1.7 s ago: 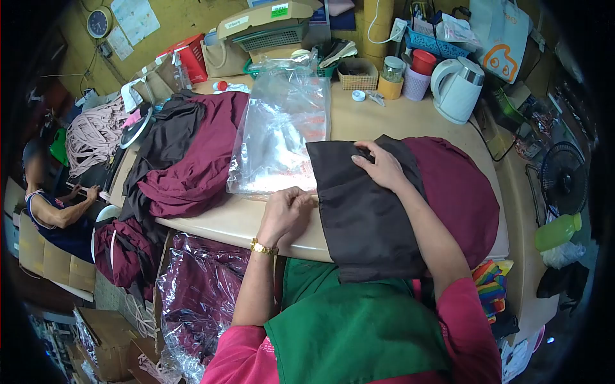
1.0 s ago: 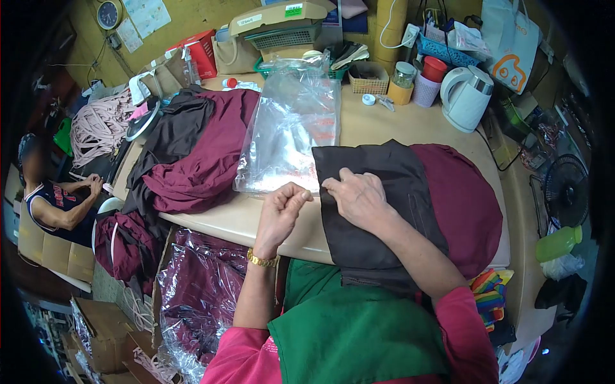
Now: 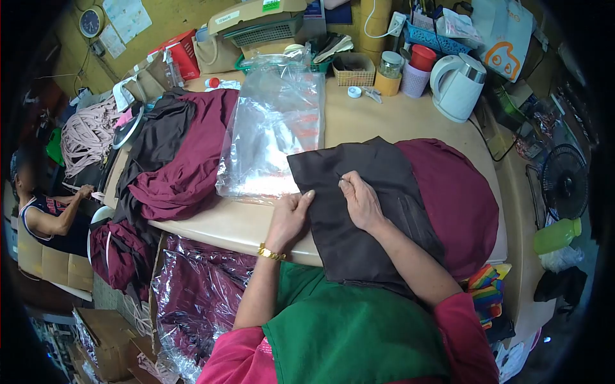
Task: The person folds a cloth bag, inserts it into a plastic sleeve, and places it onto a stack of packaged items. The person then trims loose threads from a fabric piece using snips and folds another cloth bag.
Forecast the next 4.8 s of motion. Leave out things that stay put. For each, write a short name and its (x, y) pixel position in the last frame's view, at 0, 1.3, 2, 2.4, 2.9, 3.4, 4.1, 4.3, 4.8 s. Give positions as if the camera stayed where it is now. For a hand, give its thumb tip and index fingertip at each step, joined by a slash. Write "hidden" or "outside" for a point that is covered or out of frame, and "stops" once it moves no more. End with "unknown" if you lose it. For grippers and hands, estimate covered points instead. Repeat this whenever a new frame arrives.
maroon cloth bag with black lining: (404, 209) (398, 209) (394, 211) (414, 201) (413, 197) (417, 190) (427, 185) stops
black thread snips: (343, 180) (332, 186) (319, 192) (362, 147) (374, 134) (344, 196) (362, 172) (361, 173) (349, 218)
left hand: (310, 191)/(312, 207) (289, 191)/(294, 208) (296, 197)/(296, 209) (312, 226)/(310, 244) (335, 242)/(324, 259) (337, 229)/(332, 242) (332, 221)/(335, 230) (326, 220)/(334, 229) (321, 218)/(326, 226)
right hand: (343, 182)/(346, 183) (324, 189)/(321, 176) (320, 198)/(323, 183) (360, 150)/(367, 146) (370, 134)/(378, 133) (339, 198)/(348, 194) (356, 170)/(362, 174) (354, 171)/(360, 175) (352, 228)/(353, 212)

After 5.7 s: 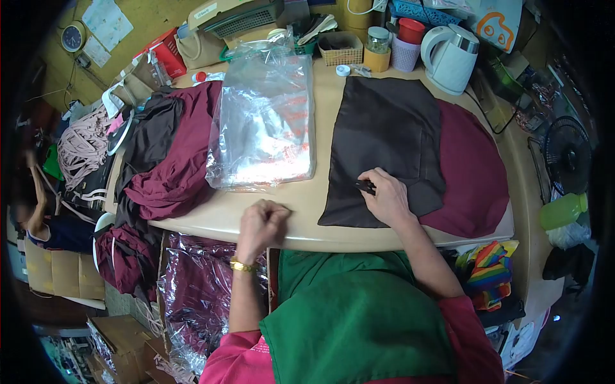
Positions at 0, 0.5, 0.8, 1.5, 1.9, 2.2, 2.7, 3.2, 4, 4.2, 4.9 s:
maroon cloth bag with black lining: (419, 157) (412, 159) (410, 159) (401, 161) (397, 161) (396, 162) (409, 164) (407, 170) (369, 169) (257, 73) (316, 176)
black thread snips: (365, 186) (363, 186) (361, 187) (358, 194) (319, 222) (308, 224) (313, 229) (341, 260) (447, 184) (456, 145) (396, 110)
left hand: (284, 209)/(285, 215) (309, 220)/(306, 227) (303, 209)/(301, 216) (310, 220)/(315, 226) (302, 229)/(303, 230) (302, 229)/(298, 228) (293, 238)/(288, 238) (315, 218)/(305, 180) (265, 129)/(279, 120) (215, 16)/(246, 10) (363, 250)/(368, 232)
right hand: (363, 190)/(363, 179) (362, 188)/(362, 180) (356, 190)/(361, 180) (345, 199)/(349, 185) (322, 229)/(322, 215) (322, 225)/(314, 219) (321, 230)/(321, 220) (339, 265)/(333, 251) (436, 180)/(438, 165) (444, 149)/(449, 133) (387, 140)/(392, 134)

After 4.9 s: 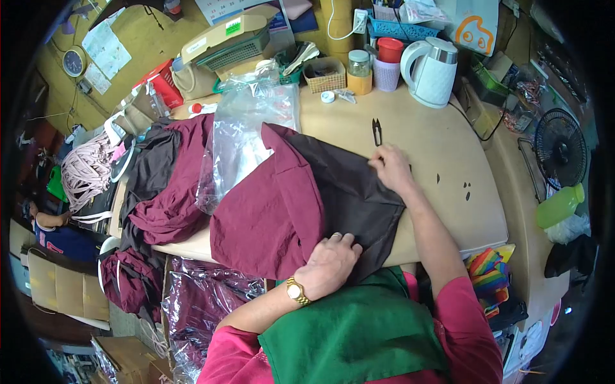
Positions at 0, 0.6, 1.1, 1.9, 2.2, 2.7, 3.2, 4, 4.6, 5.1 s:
maroon cloth bag with black lining: (303, 202) (309, 213) (278, 214) (296, 209) (314, 216) (314, 214) (328, 209) (346, 171) (345, 199) (339, 149)
left hand: (349, 268)/(353, 251) (344, 246)/(353, 216) (286, 221)/(284, 200) (336, 233)/(357, 225) (322, 212)/(311, 206) (318, 211)/(320, 209) (358, 245)/(355, 246) (319, 228)/(319, 229) (359, 270)/(351, 273) (325, 216)/(330, 200)
right hand: (369, 162)/(374, 156) (376, 222)/(371, 211) (363, 202)/(365, 201) (355, 220)/(352, 182) (402, 228)/(391, 207) (393, 235)/(385, 210) unknown

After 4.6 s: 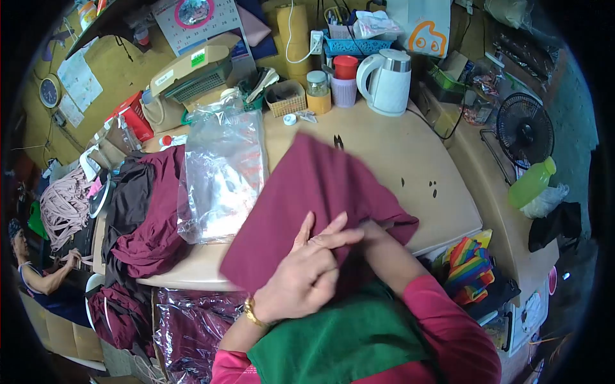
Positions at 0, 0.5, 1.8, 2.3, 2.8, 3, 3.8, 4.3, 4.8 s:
maroon cloth bag with black lining: (312, 211) (302, 167) (287, 215) (301, 208) (302, 194) (316, 211) (304, 215) stops
left hand: (333, 273)/(326, 277) (297, 231)/(299, 215) (323, 218)/(316, 205) (321, 218)/(309, 202) (302, 235)/(295, 216) (298, 243)/(293, 223) (309, 250)/(320, 252) (318, 253)/(316, 250) (314, 249)/(316, 249)
right hand: (301, 190)/(305, 157) (321, 176)/(327, 143) (346, 255)/(352, 209) (347, 273)/(337, 278) (342, 222)/(340, 206) (359, 226)/(356, 215) (330, 251)/(331, 244) (329, 250)/(332, 248) (325, 251)/(329, 248)

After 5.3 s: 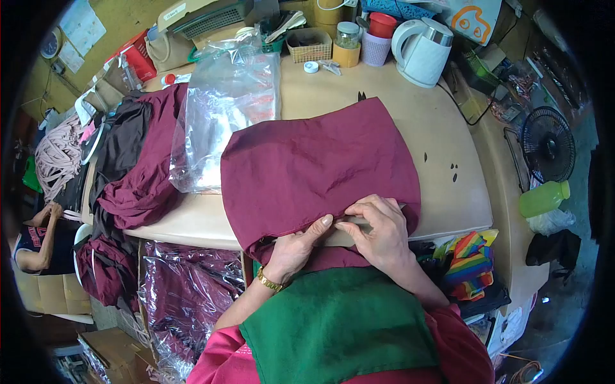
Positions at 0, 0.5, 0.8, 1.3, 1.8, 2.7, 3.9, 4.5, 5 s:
maroon cloth bag with black lining: (321, 175) (320, 175) (318, 179) (311, 170) (307, 178) (310, 176) (319, 175) stops
black thread snips: (361, 97) (361, 97) (361, 97) (384, 113) (419, 142) (344, 201) (348, 200) (336, 213) (339, 218)
left hand: (324, 219)/(330, 214) (323, 215)/(335, 216) (309, 213)/(325, 219) (303, 207)/(318, 212) (305, 207)/(321, 211) (320, 215)/(322, 202) (319, 203)/(315, 207) (316, 204)/(311, 208) (314, 212)/(311, 214)
right hand: (344, 222)/(352, 214) (342, 227)/(347, 229) (405, 96)/(400, 100) (366, 104)/(366, 104) (387, 155)/(389, 130) (333, 210)/(342, 201) (346, 203)/(341, 186) (345, 223)/(341, 203) (340, 225)/(349, 216)

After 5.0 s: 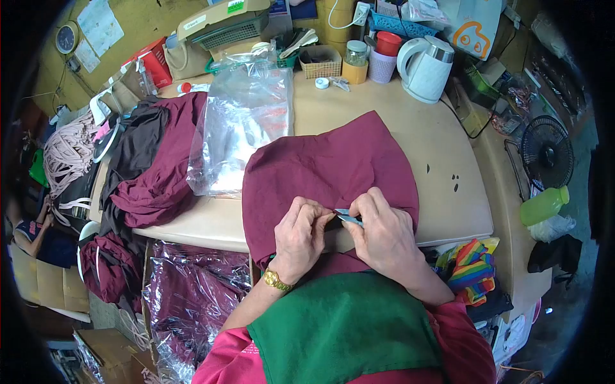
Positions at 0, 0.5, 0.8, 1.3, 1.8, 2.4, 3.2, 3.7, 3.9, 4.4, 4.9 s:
maroon cloth bag with black lining: (330, 180) (330, 180) (330, 181) (333, 180) (331, 182) (339, 183) (334, 152) (381, 153) (386, 154) (366, 162) (363, 164)
black thread snips: (349, 217) (345, 222) (336, 224) (373, 196) (379, 202) (383, 119) hidden hidden hidden hidden hidden
left hand: (325, 213)/(323, 213) (325, 217)/(323, 218) (325, 213)/(323, 214) (280, 198)/(266, 174) (327, 234)/(330, 207) (267, 165)/(258, 154) (229, 112)/(224, 107) (289, 212)/(277, 185) (339, 206)/(342, 190) (338, 210)/(347, 194) (370, 192)/(365, 175)
right hand: (349, 224)/(357, 214) (346, 226)/(354, 220) (342, 231)/(349, 224) (373, 203)/(370, 187) (374, 209)/(370, 196) (377, 128)/(375, 129) (422, 81)/(420, 75) (395, 178)/(401, 154) (362, 204)/(353, 181) (352, 227)/(354, 205) (345, 230)/(348, 216)

